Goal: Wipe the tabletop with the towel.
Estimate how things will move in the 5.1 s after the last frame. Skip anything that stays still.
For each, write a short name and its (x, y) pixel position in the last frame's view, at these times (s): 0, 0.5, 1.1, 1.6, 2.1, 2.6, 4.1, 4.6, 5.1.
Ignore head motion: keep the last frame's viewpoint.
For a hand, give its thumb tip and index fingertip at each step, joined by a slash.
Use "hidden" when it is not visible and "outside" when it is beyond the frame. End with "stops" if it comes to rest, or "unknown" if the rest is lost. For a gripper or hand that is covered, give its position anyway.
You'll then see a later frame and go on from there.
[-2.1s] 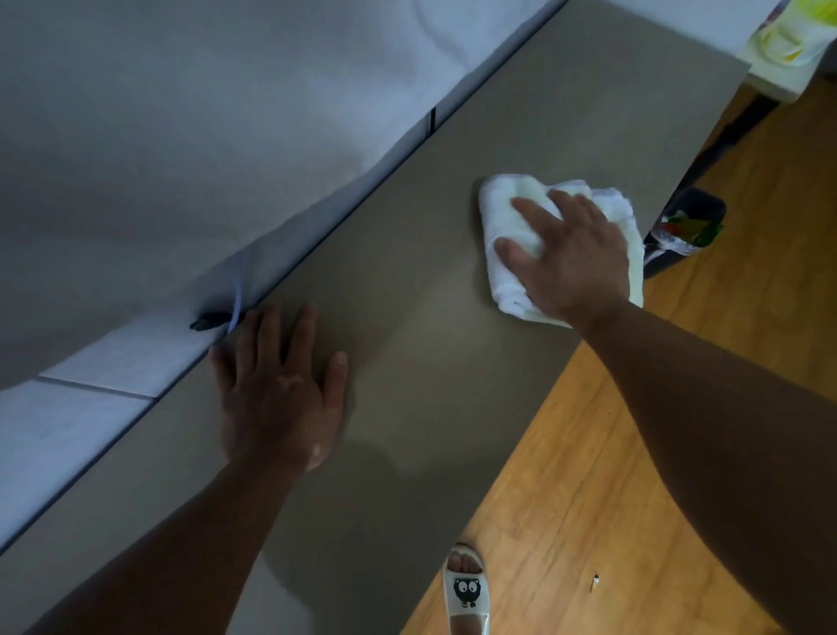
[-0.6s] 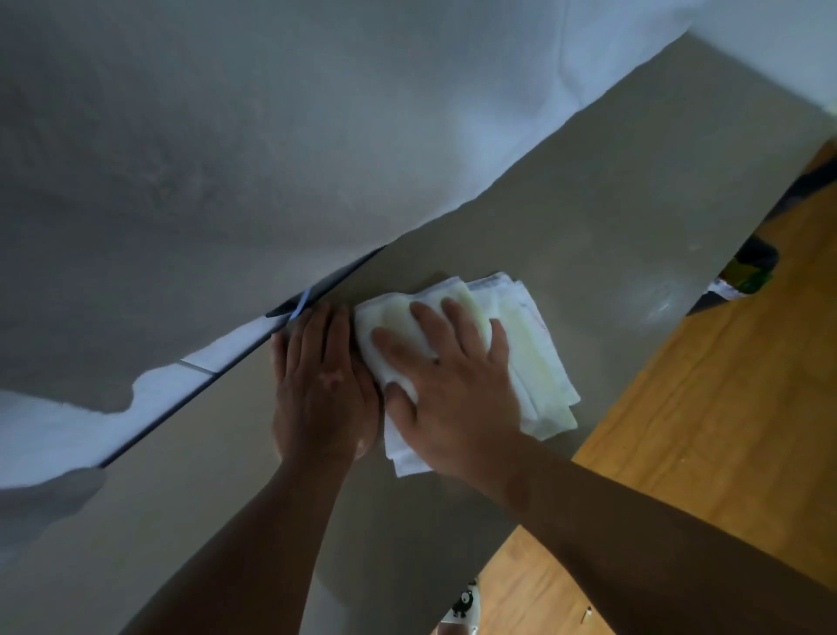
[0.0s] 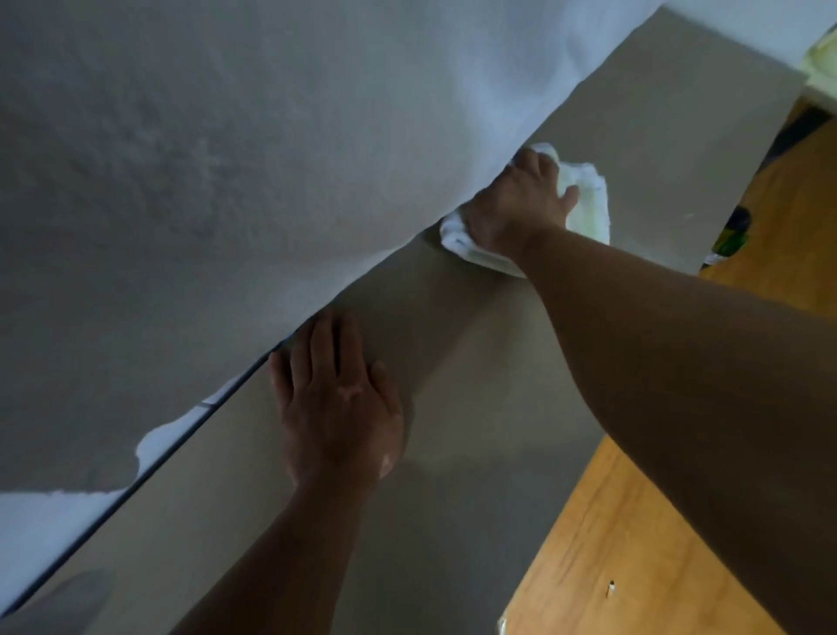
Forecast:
folded white towel: (530, 213) (517, 373) (549, 227) (598, 129) (593, 169) (619, 255) (731, 128) (682, 208) (706, 121)
left hand: (367, 361)/(332, 324) (376, 357)/(339, 319) (441, 310)/(409, 274) (486, 258)/(455, 216) (489, 255)/(457, 215) (486, 251)/(458, 213) (558, 188)/(520, 154) stops
right hand: (467, 188)/(483, 158) (442, 371)/(446, 318) (490, 206)/(495, 176) (552, 100)/(564, 83) (527, 152)/(540, 125) (554, 260)/(558, 212) (690, 117)/(695, 98) (627, 207)/(638, 176) (656, 108)/(663, 88)

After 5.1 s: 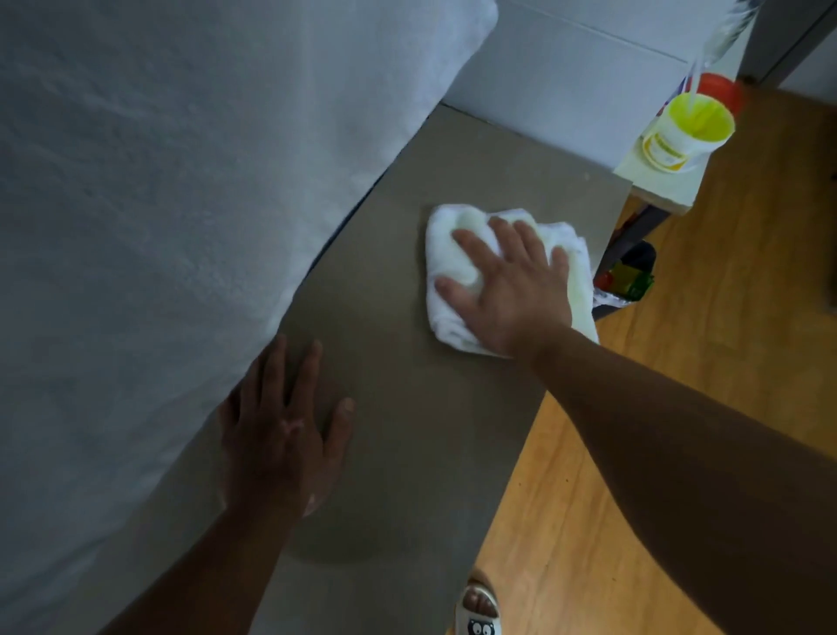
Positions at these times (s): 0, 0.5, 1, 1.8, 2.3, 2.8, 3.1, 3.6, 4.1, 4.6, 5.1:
folded white towel: (507, 279) (439, 383) (427, 266) (469, 187) (474, 169) (482, 171) (573, 202) (520, 366) (563, 218) (491, 284) (480, 402)
left hand: (340, 399)/(305, 347) (330, 396)/(298, 349) (334, 389)/(302, 347) (390, 313)/(362, 276) (391, 313)/(361, 273) (389, 314)/(359, 273) (388, 313)/(358, 272) (389, 312)/(357, 271) (389, 315)/(356, 275) (357, 434)/(315, 401) (375, 584)/(329, 539)
right hand: (445, 279)/(463, 236) (359, 401)/(368, 343) (359, 264)/(361, 224) (405, 191)/(407, 151) (404, 167)/(415, 126) (431, 160)/(452, 123) (530, 189)/(554, 158) (474, 366)/(496, 305) (516, 221)/(537, 181) (445, 305)/(437, 253) (424, 466)/(420, 382)

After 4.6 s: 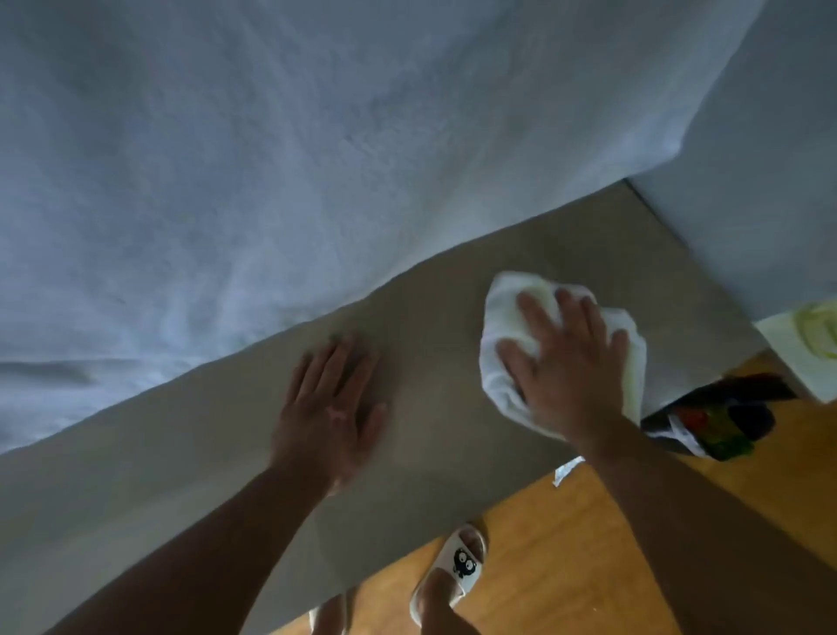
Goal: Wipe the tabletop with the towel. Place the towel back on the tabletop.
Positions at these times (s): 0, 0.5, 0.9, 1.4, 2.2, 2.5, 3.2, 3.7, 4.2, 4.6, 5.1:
folded white towel: (560, 354) (485, 441) (435, 489) (346, 592) outside outside hidden hidden hidden hidden hidden
left hand: (379, 399)/(365, 356) (325, 514)/(315, 460) (394, 546)/(362, 492) (288, 628)/(270, 599) outside outside unknown
right hand: (508, 347)/(530, 301) (411, 457)/(449, 394) (436, 451)/(468, 379) (371, 600)/(393, 567) outside outside unknown

